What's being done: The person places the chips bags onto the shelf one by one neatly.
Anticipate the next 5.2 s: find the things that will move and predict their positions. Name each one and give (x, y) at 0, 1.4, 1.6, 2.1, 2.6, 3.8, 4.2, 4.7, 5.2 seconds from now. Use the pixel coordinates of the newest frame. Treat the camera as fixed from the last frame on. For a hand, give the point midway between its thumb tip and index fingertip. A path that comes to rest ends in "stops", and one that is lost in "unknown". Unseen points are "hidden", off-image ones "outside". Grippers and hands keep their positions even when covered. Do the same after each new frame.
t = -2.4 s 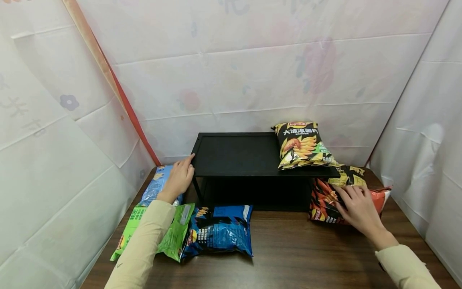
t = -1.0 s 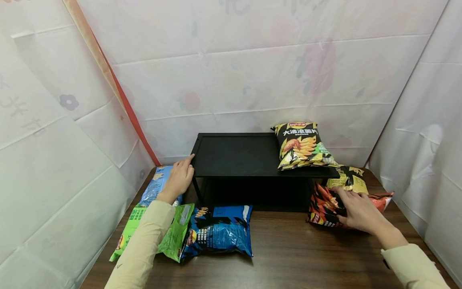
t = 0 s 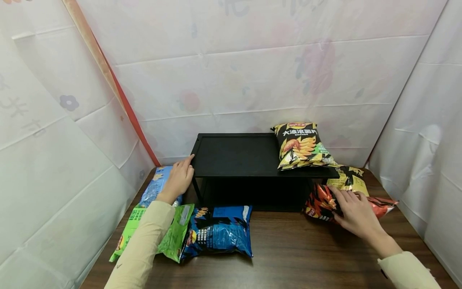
red and black chips bag: (346, 206) (345, 217) (345, 219) (341, 226) (337, 235) (339, 238) (338, 240) (340, 240) (337, 236)
right hand: (324, 199) (316, 215) (315, 219) (311, 226) (309, 222) (321, 213) (320, 215) (320, 216) (316, 214)

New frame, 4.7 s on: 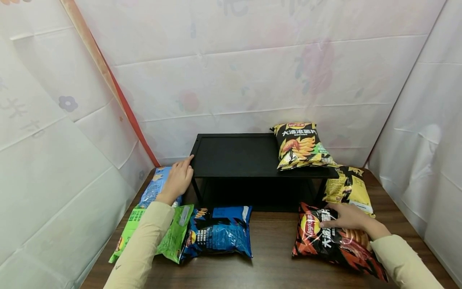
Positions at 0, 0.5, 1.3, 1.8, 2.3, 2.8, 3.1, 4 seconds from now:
red and black chips bag: (339, 240) (336, 237) (327, 227) (325, 224) (315, 220) (301, 214) (290, 207) hidden
right hand: (319, 216) (316, 214) (309, 213) (307, 214) (298, 210) (285, 205) (277, 197) unknown

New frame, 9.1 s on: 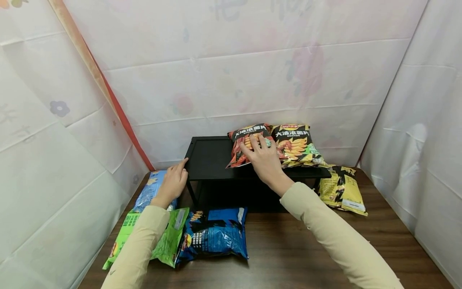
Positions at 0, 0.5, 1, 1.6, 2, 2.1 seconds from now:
right hand: (240, 148) (237, 147) (235, 153) (228, 155) (230, 150) unknown

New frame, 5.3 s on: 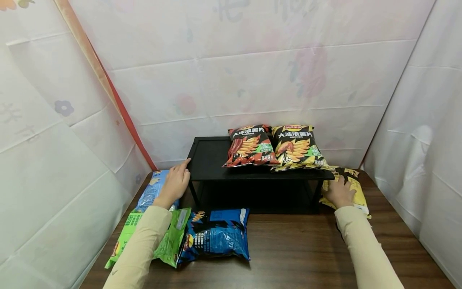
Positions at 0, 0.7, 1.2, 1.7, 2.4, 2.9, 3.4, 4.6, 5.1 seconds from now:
yellow and black chips bag: (344, 190) (348, 191) (349, 192) (350, 194) (351, 194) (351, 190) (345, 184) (339, 181) (340, 181)
right hand: (321, 187) (322, 190) (323, 192) (323, 191) (327, 187) (333, 183) (339, 179) (344, 171) (347, 172)

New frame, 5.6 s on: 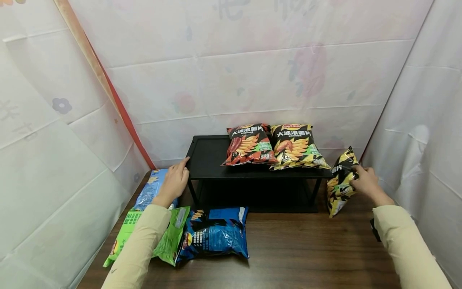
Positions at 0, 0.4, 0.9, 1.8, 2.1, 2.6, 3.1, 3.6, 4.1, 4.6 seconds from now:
yellow and black chips bag: (342, 181) (345, 182) (346, 184) (348, 190) (347, 190) (348, 192) (350, 192) (350, 192) stops
right hand: (347, 174) (348, 178) (346, 183) (354, 194) (347, 194) (337, 201) (336, 202) (332, 200) (333, 198) (335, 192)

